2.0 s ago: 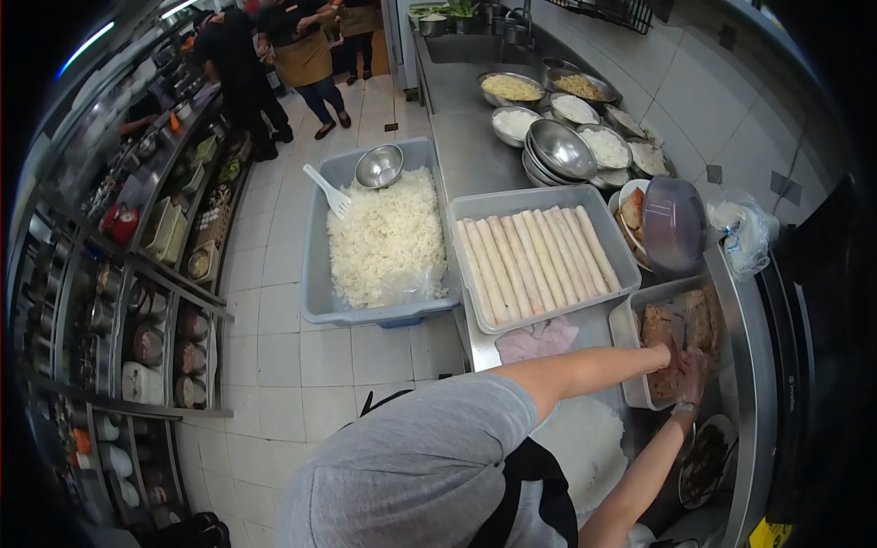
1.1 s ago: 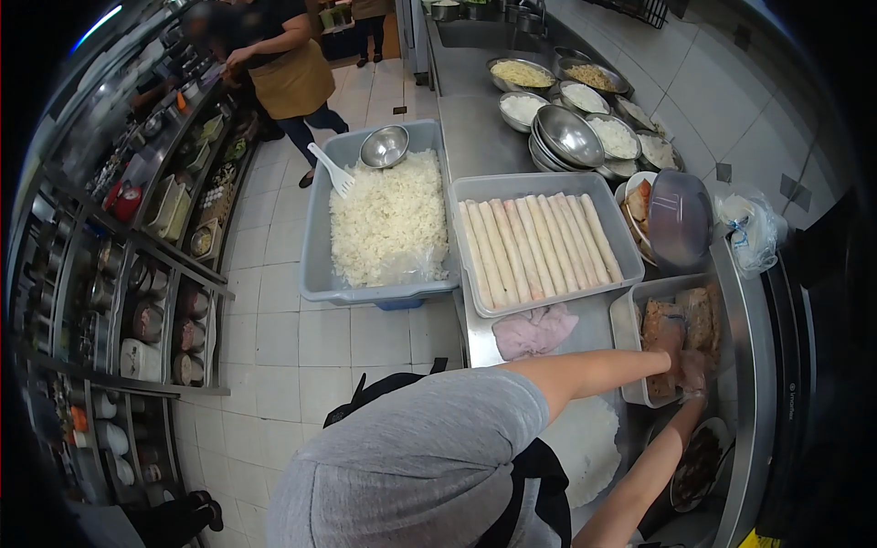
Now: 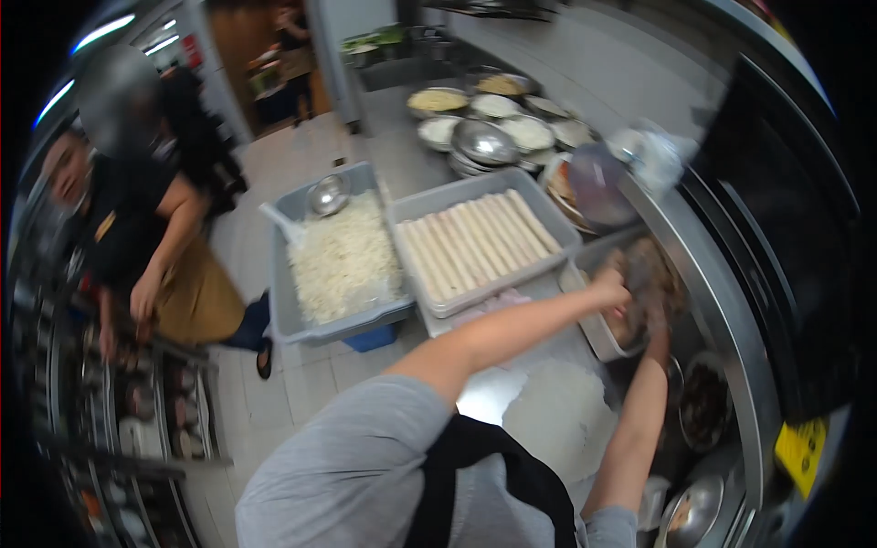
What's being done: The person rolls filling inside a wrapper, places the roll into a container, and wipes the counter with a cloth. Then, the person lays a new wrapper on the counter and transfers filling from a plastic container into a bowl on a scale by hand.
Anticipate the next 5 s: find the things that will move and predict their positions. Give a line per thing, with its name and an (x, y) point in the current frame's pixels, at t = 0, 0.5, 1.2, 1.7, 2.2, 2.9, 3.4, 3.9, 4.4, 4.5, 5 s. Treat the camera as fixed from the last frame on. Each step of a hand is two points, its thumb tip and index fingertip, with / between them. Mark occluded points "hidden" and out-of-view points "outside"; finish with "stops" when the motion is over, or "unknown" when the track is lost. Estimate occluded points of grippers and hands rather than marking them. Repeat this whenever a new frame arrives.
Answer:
clear plastic bag of filling: (630, 301) (636, 296) (630, 303) (626, 287) (624, 285) (616, 294) (609, 292) (609, 301) (607, 298) (606, 298) (635, 308)
left hand: (628, 297)/(626, 296) (624, 284)/(618, 270) (655, 272)/(664, 269) (649, 224)/(654, 221) (646, 244)/(643, 241) (623, 242)/(627, 245) (630, 261)/(631, 256) (631, 283)/(617, 267) (630, 260)/(631, 265) (632, 264)/(634, 264) (628, 301)/(642, 291)
right hand: (643, 289)/(643, 290) (683, 256)/(691, 250) (635, 304)/(661, 290) (680, 301)/(688, 300) (639, 268)/(669, 260) (635, 313)/(641, 317) (639, 297)/(642, 313) (616, 306)/(628, 312) (624, 294)/(628, 302) (635, 290)/(627, 295) (646, 291)/(655, 289)

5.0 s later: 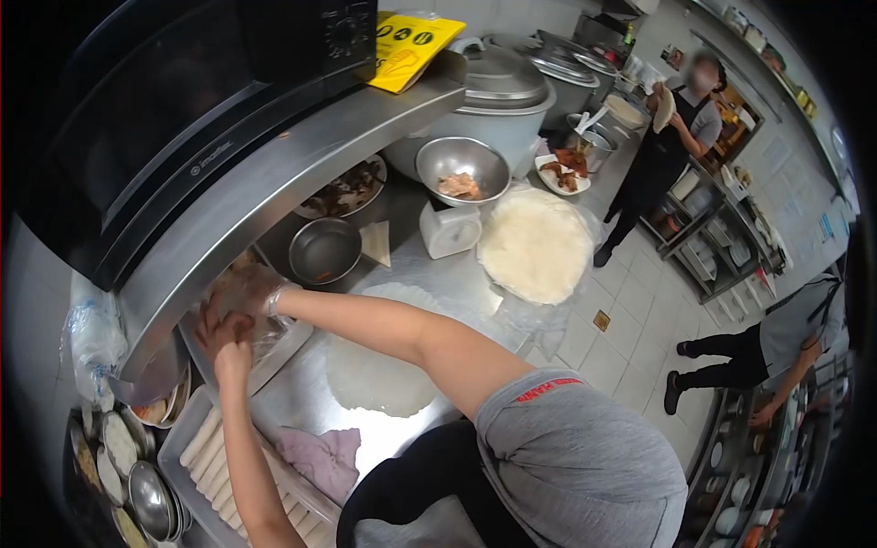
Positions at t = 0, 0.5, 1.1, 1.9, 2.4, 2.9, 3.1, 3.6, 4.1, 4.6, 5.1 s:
clear plastic bag of filling: (249, 310) (242, 331) (255, 328) (242, 318) (252, 318) (245, 336) (245, 336) (239, 339) (243, 329) stops
pink cloth: (321, 459) (321, 459) (321, 459) (321, 459) (321, 459) (321, 459) (321, 459) (321, 459) (321, 459) (328, 453) (306, 437)
left hand: (244, 323)/(231, 305) (244, 350)/(224, 329) (239, 350)/(217, 321) (209, 334)/(202, 314) (222, 329)/(207, 315) (214, 333)/(213, 331) (212, 335)/(208, 332) (204, 345)/(190, 330) (248, 403)/(232, 374) (338, 468)/(322, 457) (344, 454)/(321, 437)
right hand: (230, 300)/(226, 286) (238, 344)/(229, 326) (261, 331)/(251, 301) (227, 303)/(223, 284) (276, 322)/(281, 318) (236, 345)/(218, 312) (242, 339)/(222, 312) (241, 324)/(232, 304) (473, 315)/(459, 303) (602, 297)/(588, 288) (627, 301)/(613, 295)

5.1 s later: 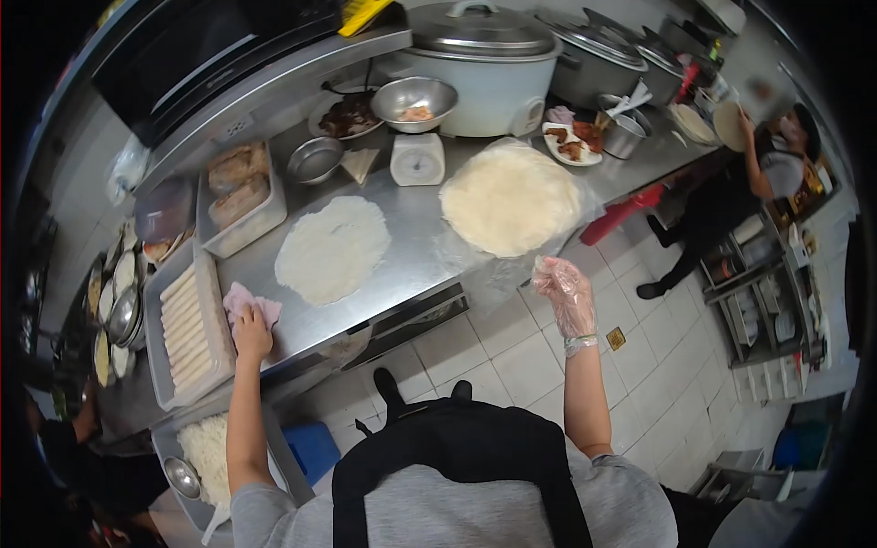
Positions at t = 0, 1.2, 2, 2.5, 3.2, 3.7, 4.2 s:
left hand: (266, 324)/(254, 302) (258, 306)/(251, 312) (261, 320)/(247, 304) stops
right hand: (558, 263)/(548, 255) (486, 218)/(468, 203) (233, 180)/(237, 178) (215, 203)/(217, 200) (234, 187)/(238, 182) (243, 199)/(233, 188) (234, 184)/(236, 184)

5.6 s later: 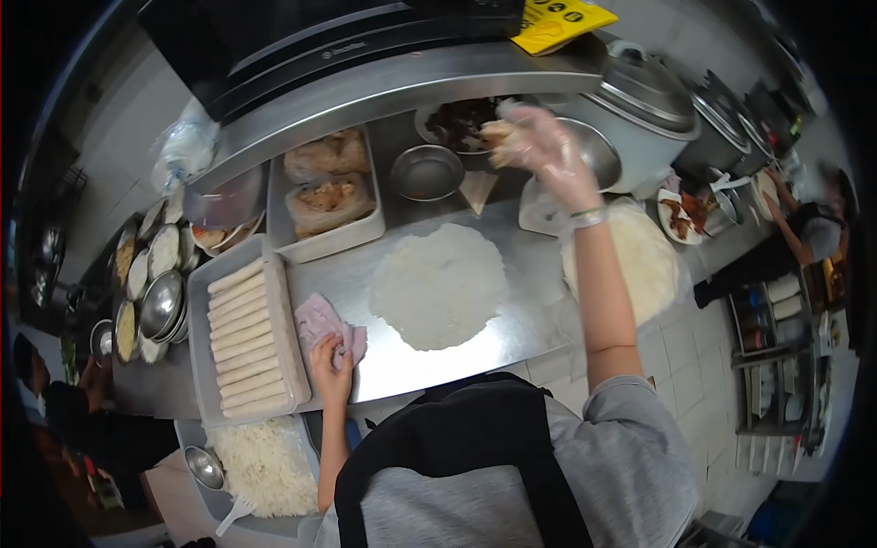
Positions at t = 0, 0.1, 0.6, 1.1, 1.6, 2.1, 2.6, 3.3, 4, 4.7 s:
handful of meat filling: (499, 140) (551, 140) (567, 163) (567, 163) (564, 159) (567, 143) (608, 122) (485, 155) (329, 162) (401, 161)
left hand: (347, 351)/(340, 337) (346, 351)/(340, 337) (342, 345)/(337, 336) (325, 324)/(315, 308) (333, 326)/(331, 320) (332, 325)/(331, 320) (333, 325)/(331, 319) (353, 353)/(341, 337) (346, 357)/(335, 343) (352, 342)/(342, 325)
right hand: (511, 141)/(503, 118) (555, 135)/(554, 116) (584, 128)/(582, 122) (611, 137)/(604, 130) (571, 158)/(566, 141) (570, 138)/(571, 138) (592, 116)/(592, 120) (478, 156)/(471, 150) (321, 169)/(325, 166) (411, 150)/(409, 142)

